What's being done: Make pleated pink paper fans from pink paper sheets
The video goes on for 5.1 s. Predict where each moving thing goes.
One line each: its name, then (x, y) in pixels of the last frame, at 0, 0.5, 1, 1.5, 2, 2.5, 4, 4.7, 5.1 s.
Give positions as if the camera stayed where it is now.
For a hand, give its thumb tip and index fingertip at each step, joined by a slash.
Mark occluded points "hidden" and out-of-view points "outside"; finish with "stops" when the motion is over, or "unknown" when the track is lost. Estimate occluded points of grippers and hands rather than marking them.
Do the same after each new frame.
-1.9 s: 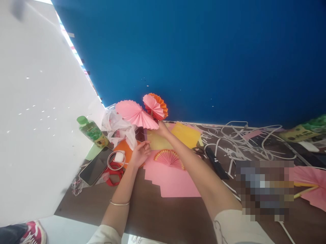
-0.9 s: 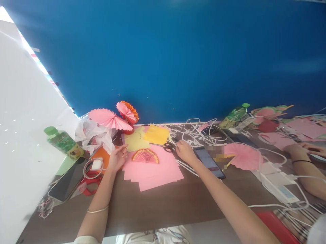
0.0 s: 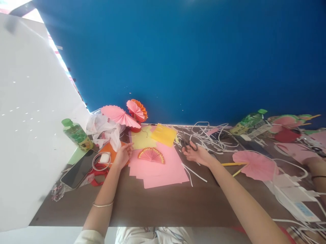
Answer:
small pleated pink paper fan with yellow-orange edge: (152, 155) (152, 155) (152, 155) (152, 155) (152, 155) (152, 155) (156, 154) (160, 156) (159, 153)
black-handled scissors: (185, 144) (155, 145) (140, 138) (136, 138) (138, 140) (177, 145) (183, 149) stops
left hand: (130, 146)/(133, 145) (126, 149)/(122, 154) (122, 150)/(122, 151) (122, 152)/(123, 150) (126, 153)/(125, 157) (143, 151)/(143, 156) (149, 157)/(152, 154) (151, 155)/(150, 157) (148, 155)/(149, 158)
right hand: (188, 141)/(183, 149) (153, 144)/(157, 149) (138, 136)/(143, 141) (133, 137)/(140, 141) (136, 140)/(144, 145) (179, 150)/(182, 149) (164, 164)/(164, 162) (167, 165)/(168, 165) (171, 165)/(172, 168)

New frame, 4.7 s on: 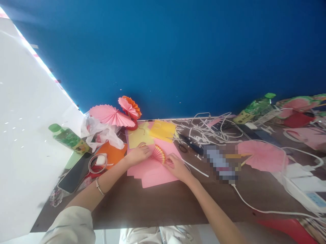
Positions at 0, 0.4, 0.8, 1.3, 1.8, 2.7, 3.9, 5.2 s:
small pleated pink paper fan with yellow-orange edge: (158, 154) (157, 150) (164, 154) (161, 147) (161, 147) (160, 150) (157, 153) (156, 146)
left hand: (148, 153)/(148, 156) (145, 153)/(146, 156) (155, 158)/(154, 160) (152, 157)/(153, 158) (153, 157)/(155, 159) (161, 153)/(159, 152) (157, 148)/(156, 149) (156, 138)/(157, 139)
right hand: (165, 163)/(166, 162) (170, 162)/(171, 165) (162, 126)/(162, 128) (159, 152)/(157, 154) (162, 157)/(162, 159) (162, 152)/(162, 157) (159, 144)/(161, 143) (165, 123)/(163, 122)

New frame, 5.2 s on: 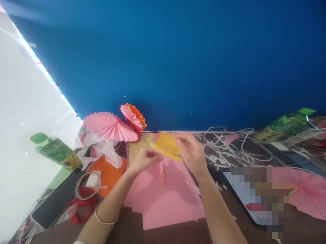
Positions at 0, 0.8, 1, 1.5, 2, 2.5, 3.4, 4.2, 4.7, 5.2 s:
small pleated pink paper fan with yellow-orange edge: (162, 169) (164, 178) (169, 175) (170, 173) (162, 174) (153, 171) (165, 174) (167, 179) (168, 174) (169, 172)
left hand: (163, 158)/(163, 159) (164, 162)/(165, 166) (164, 161)/(164, 163) (164, 156)/(160, 159) (161, 152)/(157, 156) (161, 154)/(160, 156) (163, 156)/(163, 158) (166, 162)/(166, 166) (164, 158)/(163, 161) (164, 158)/(164, 158)
right hand: (176, 141)/(173, 140) (166, 155)/(166, 158) (167, 152)/(168, 155) (164, 155)/(165, 151) (162, 157)/(162, 154) (162, 157)/(163, 156) (168, 155)/(172, 148) (165, 156)/(168, 151) (165, 158)/(167, 162) (165, 159)/(165, 162)

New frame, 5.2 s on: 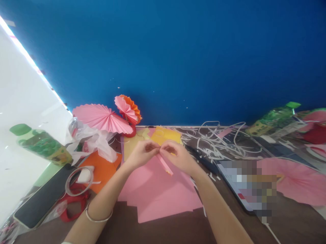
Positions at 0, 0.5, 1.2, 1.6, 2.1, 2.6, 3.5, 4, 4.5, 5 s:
small pleated pink paper fan with yellow-orange edge: (165, 163) (161, 163) (161, 166) (152, 163) (163, 164) (155, 171) (157, 178) (162, 181) (160, 183) (157, 182)
left hand: (160, 149)/(160, 150) (158, 149)/(162, 149) (156, 148)/(162, 151) (157, 149)/(162, 151) (156, 149)/(162, 150) (158, 155)/(162, 154) (153, 161)/(154, 160) (153, 159)/(153, 161) (156, 163)/(156, 164) (156, 163)/(154, 166)
right hand: (161, 150)/(161, 153) (160, 151)/(159, 149) (160, 154)/(157, 150) (157, 154)/(157, 151) (157, 152)/(154, 152) (156, 159)/(156, 158) (162, 168)/(164, 172) (163, 168)/(166, 173) (167, 171)/(168, 175) (166, 170)/(167, 175)

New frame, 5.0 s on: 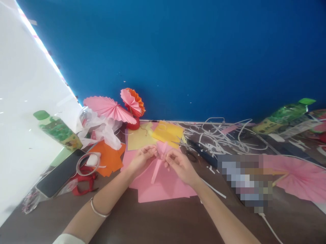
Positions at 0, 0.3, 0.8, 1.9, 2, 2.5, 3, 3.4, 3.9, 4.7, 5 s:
small pleated pink paper fan with yellow-orange edge: (157, 167) (158, 170) (165, 174) (165, 175) (165, 175) (164, 174) (164, 175) (164, 175) (167, 175) (163, 177) (161, 177)
left hand: (157, 150)/(156, 154) (160, 153)/(162, 151) (165, 157)/(165, 160) (162, 158)/(162, 163) (162, 158)/(161, 163) (161, 158)/(162, 162) (163, 158)/(162, 162) (163, 158)/(162, 162) (162, 157)/(162, 161) (164, 160)/(163, 165) (163, 160)/(163, 164)
right hand: (166, 156)/(167, 162) (166, 159)/(167, 164) (172, 160)/(167, 160) (165, 162)/(165, 163) (165, 162)/(165, 164) (167, 160)/(167, 156) (166, 161)/(166, 160) (166, 162)/(165, 165) (166, 163)/(164, 166) (164, 164)/(167, 161) (162, 165)/(167, 166)

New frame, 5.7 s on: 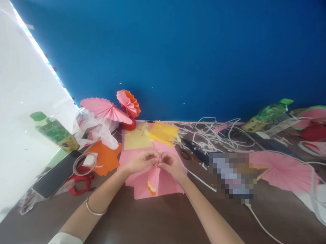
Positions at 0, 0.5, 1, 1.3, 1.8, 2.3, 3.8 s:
small pleated pink paper fan with yellow-orange edge: (153, 177) (155, 175) (155, 171) (155, 172) (157, 174) (157, 171) (155, 169)
right hand: (157, 164)/(163, 162) (157, 161)/(159, 162) (159, 157)/(159, 159) stops

